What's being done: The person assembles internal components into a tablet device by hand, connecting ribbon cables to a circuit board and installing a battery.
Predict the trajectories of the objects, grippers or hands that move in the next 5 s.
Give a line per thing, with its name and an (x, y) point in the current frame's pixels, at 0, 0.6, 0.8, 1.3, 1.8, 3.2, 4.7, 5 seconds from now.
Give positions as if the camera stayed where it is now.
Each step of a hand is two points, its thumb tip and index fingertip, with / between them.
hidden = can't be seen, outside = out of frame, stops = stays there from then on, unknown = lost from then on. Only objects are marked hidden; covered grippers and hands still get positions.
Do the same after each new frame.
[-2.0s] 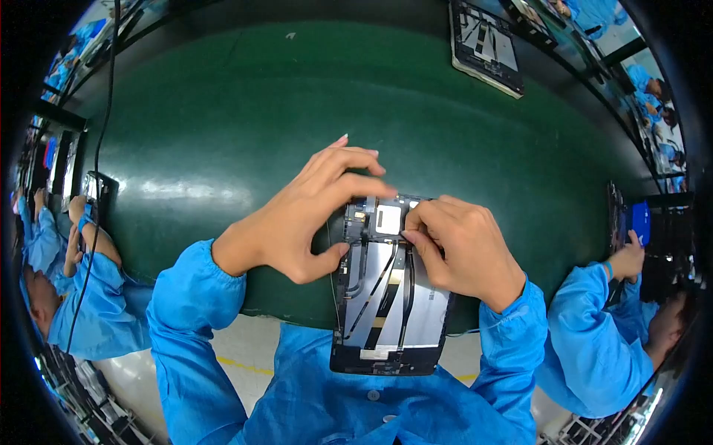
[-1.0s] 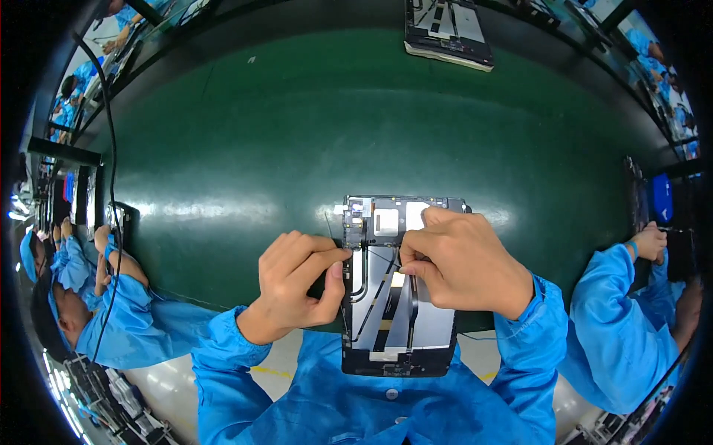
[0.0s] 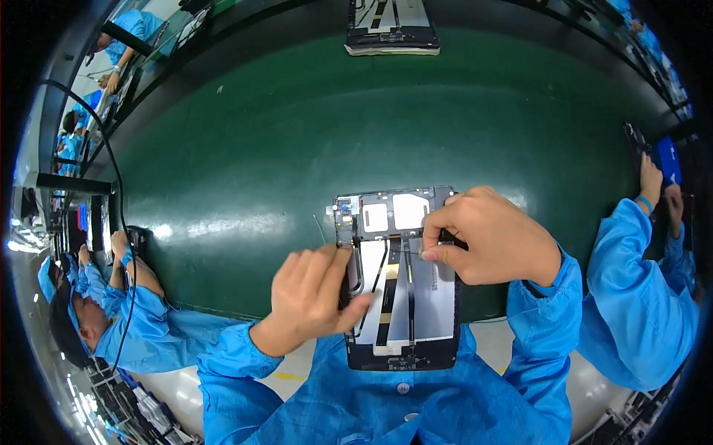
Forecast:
left hand: (368, 287)/(346, 250) (356, 277)/(370, 252) (371, 282)/(399, 257) (392, 318)/(425, 292) (419, 286)/(424, 259) (426, 281)/(431, 247) (419, 266)/(429, 244) (410, 265)/(427, 247)
right hand: (433, 257)/(437, 251) (443, 242)/(444, 234) (449, 239)/(454, 234) (454, 241)/(462, 235) (457, 240)/(464, 235) (451, 229)/(456, 226) (413, 210)/(410, 197) (442, 227)/(418, 179)

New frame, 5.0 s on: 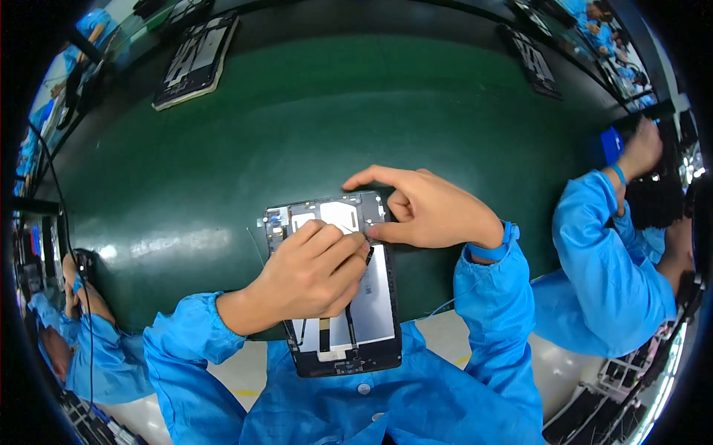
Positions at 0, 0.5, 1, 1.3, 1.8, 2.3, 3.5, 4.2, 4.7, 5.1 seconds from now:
open tablet with exposed circuit board and ribbon cables: (336, 286) (339, 288) (342, 289) (343, 288) (342, 288) (346, 292) (342, 305) (360, 293) (365, 290) (364, 289)
right hand: (376, 233)/(350, 188) (377, 243)/(352, 200) (381, 244)/(358, 202) (383, 243)/(359, 203) (377, 236)/(359, 200) (369, 202)/(357, 185) (328, 272)/(310, 256) (329, 244)/(320, 255) (326, 246)/(313, 256) (321, 258)/(308, 259)

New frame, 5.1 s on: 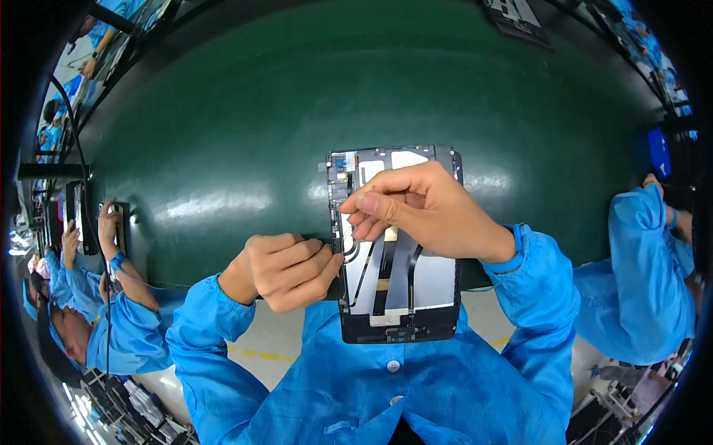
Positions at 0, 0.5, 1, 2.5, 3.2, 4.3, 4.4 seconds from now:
left hand: (326, 266)/(333, 257) (324, 267)/(331, 262) (323, 265)/(333, 258) (312, 234)/(332, 209) stops
right hand: (358, 203)/(341, 209) (356, 208)/(341, 215) (354, 223)/(335, 211) (365, 188)/(346, 168) (364, 192)/(348, 181) stops

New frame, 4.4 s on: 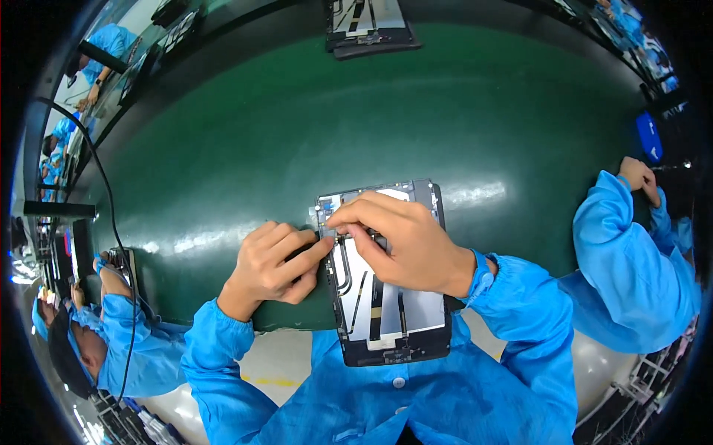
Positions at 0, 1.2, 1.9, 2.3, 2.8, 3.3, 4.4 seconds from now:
open tablet with exposed circuit board and ribbon cables: (388, 276) (517, 120) (466, 16) outside stops
open tablet with exposed circuit board and ribbon cables: (368, 20) (368, 20) (368, 20) (304, 30) (285, 32) (272, 36) (357, 265)
left hand: (307, 264)/(330, 240) (472, 195)/(498, 172) (380, 66)/(385, 45) (314, 73)/(274, 53) (293, 73)/(268, 64) (251, 85)/(243, 86) (398, 332)/(376, 294)
right hand: (355, 228)/(336, 223) (547, 99)/(546, 86) (466, 88)/(472, 67) (456, 83)/(461, 66) (331, 67)/(341, 41) (322, 68)/(319, 55) (390, 141)/(385, 113)

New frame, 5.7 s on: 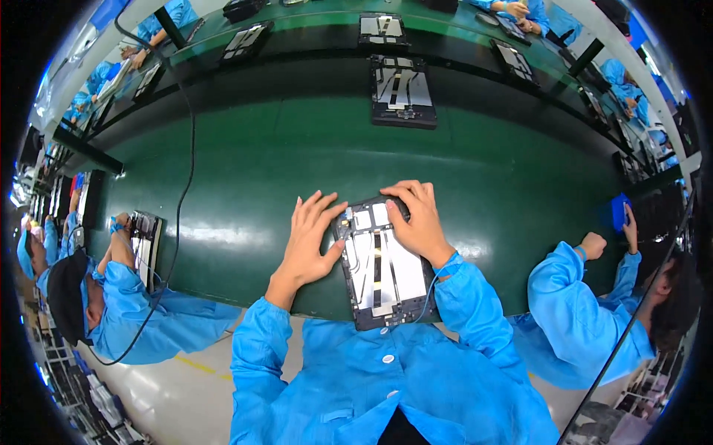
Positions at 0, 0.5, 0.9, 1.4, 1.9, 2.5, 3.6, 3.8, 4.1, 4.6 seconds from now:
left hand: (337, 243)/(342, 208) (334, 243)/(349, 210) (340, 248)/(352, 210) (338, 249)/(354, 211) stops
right hand: (391, 206)/(387, 192) (394, 203)/(395, 197) (386, 212)/(381, 198) (392, 205)/(395, 199) (395, 207)/(398, 203) (388, 212)/(391, 202) (401, 215)/(405, 212) (398, 219)/(401, 216) (396, 222)/(400, 219) (399, 233)/(403, 230)

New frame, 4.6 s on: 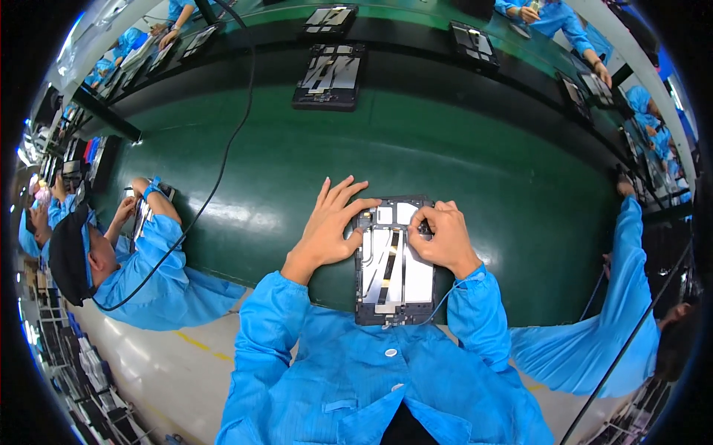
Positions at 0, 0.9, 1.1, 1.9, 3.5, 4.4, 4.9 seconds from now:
left hand: (358, 232)/(375, 203) (368, 275)/(380, 259) (370, 283)/(378, 271) (372, 275)/(382, 249) (365, 270)/(381, 248) (375, 252)/(374, 228) (364, 239)/(371, 226)

